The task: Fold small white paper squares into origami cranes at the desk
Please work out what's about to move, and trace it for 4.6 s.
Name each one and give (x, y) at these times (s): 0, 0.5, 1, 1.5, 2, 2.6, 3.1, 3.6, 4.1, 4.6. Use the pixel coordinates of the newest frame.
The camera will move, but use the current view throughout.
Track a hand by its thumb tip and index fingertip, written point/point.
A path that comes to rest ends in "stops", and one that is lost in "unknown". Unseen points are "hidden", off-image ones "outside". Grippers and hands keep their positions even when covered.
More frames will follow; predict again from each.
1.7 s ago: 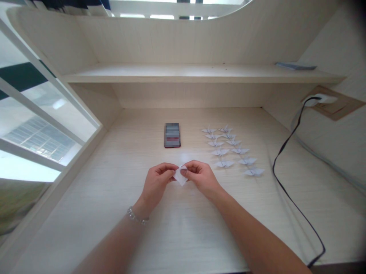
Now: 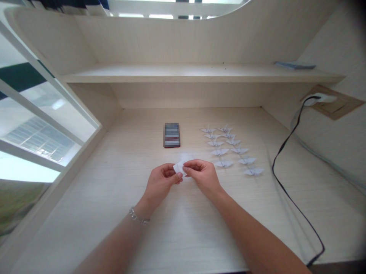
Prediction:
partly folded white origami paper: (180, 169) (184, 172) (183, 170) (181, 175) (181, 175) (182, 177) (182, 181) (180, 174) (180, 177) (182, 173)
left hand: (184, 175)/(183, 170) (184, 174)/(184, 173) (180, 172)/(178, 168) (180, 173)/(176, 168) (180, 174)/(178, 172) (180, 176)/(180, 172) (179, 179)/(177, 174) (181, 178)/(180, 173) (175, 182)/(179, 173) (178, 176)/(178, 171)
right hand: (184, 170)/(184, 166) (183, 170)/(183, 169) (182, 171)/(183, 171) (182, 171)/(181, 175) (183, 174)/(185, 179) (183, 175)/(183, 179) (190, 178)/(183, 179) (182, 179)/(180, 173) (184, 180)/(181, 174) (185, 176)/(183, 168)

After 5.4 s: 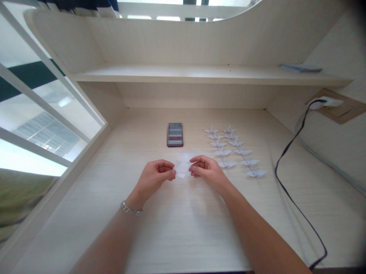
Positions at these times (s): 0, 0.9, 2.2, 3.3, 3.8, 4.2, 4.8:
left hand: (178, 173)/(177, 169) (182, 169)/(182, 169) (179, 166)/(177, 161) (181, 170)/(180, 165) stops
right hand: (191, 170)/(190, 163) (185, 168)/(186, 171) (187, 167)/(184, 167) (186, 169)/(179, 171) stops

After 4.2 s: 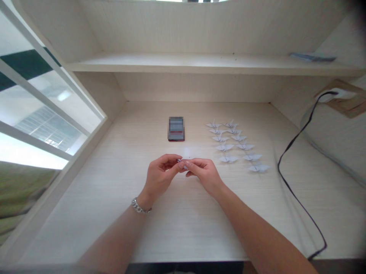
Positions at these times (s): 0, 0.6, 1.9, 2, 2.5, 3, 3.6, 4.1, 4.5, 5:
right hand: (186, 163)/(180, 164) (187, 164)/(181, 166) (188, 164)/(182, 163) (189, 163)/(183, 162) (188, 164)/(181, 160) (197, 155)/(191, 150) (190, 161)/(187, 161) stops

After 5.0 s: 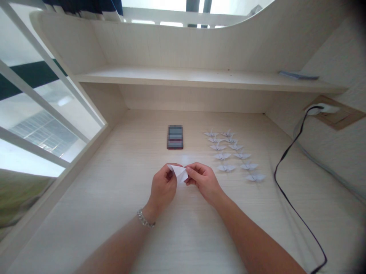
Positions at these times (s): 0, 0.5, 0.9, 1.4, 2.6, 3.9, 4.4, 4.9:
left hand: (180, 172)/(182, 169) (184, 174)/(185, 172) (184, 175)/(180, 166) (182, 174)/(182, 163) (185, 173)/(189, 171) (187, 176)/(187, 167) (185, 174)/(187, 167) (187, 173)/(188, 178)

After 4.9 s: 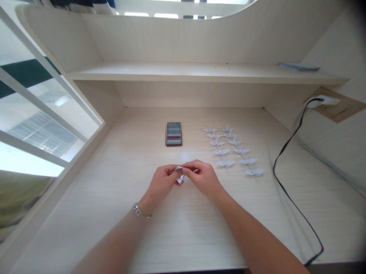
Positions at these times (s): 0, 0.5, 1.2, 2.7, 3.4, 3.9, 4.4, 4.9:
partly folded white origami paper: (180, 174) (182, 178) (179, 171) (178, 169) (177, 168) stops
left hand: (185, 169)/(187, 175) (187, 176)/(187, 183) (183, 168)/(182, 161) (180, 169)/(179, 160) (178, 169)/(177, 160) (177, 170)/(178, 160) (176, 170)/(176, 160) (175, 169)/(175, 159)
right hand: (185, 170)/(181, 168) (185, 170)/(182, 169) (186, 167)/(184, 165) (180, 170)/(182, 175) (178, 171)/(181, 177) (178, 172)/(180, 178) (180, 170)/(180, 178) (176, 177)/(179, 179)

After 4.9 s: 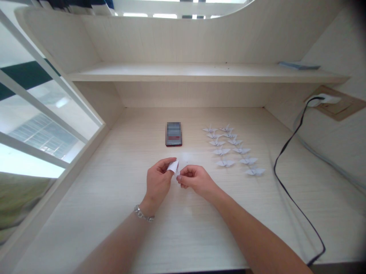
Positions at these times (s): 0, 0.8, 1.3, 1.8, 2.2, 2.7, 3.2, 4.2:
partly folded white origami paper: (174, 168) (174, 168) (173, 168) (173, 168) (176, 169) (174, 168) (176, 169) (182, 177)
left hand: (175, 170)/(175, 159) (175, 169)/(175, 160) (175, 169)/(175, 159) (175, 168)/(174, 159) (178, 169)/(176, 160) (178, 168)/(176, 160) (178, 169)/(178, 161) (185, 171)/(185, 177)
right hand: (176, 178)/(180, 180) (177, 178)/(180, 179) (178, 174)/(179, 177) (179, 172)/(180, 177) (180, 171)/(180, 176) (177, 178)/(180, 176) (180, 175)/(181, 176) (186, 169)/(183, 170)

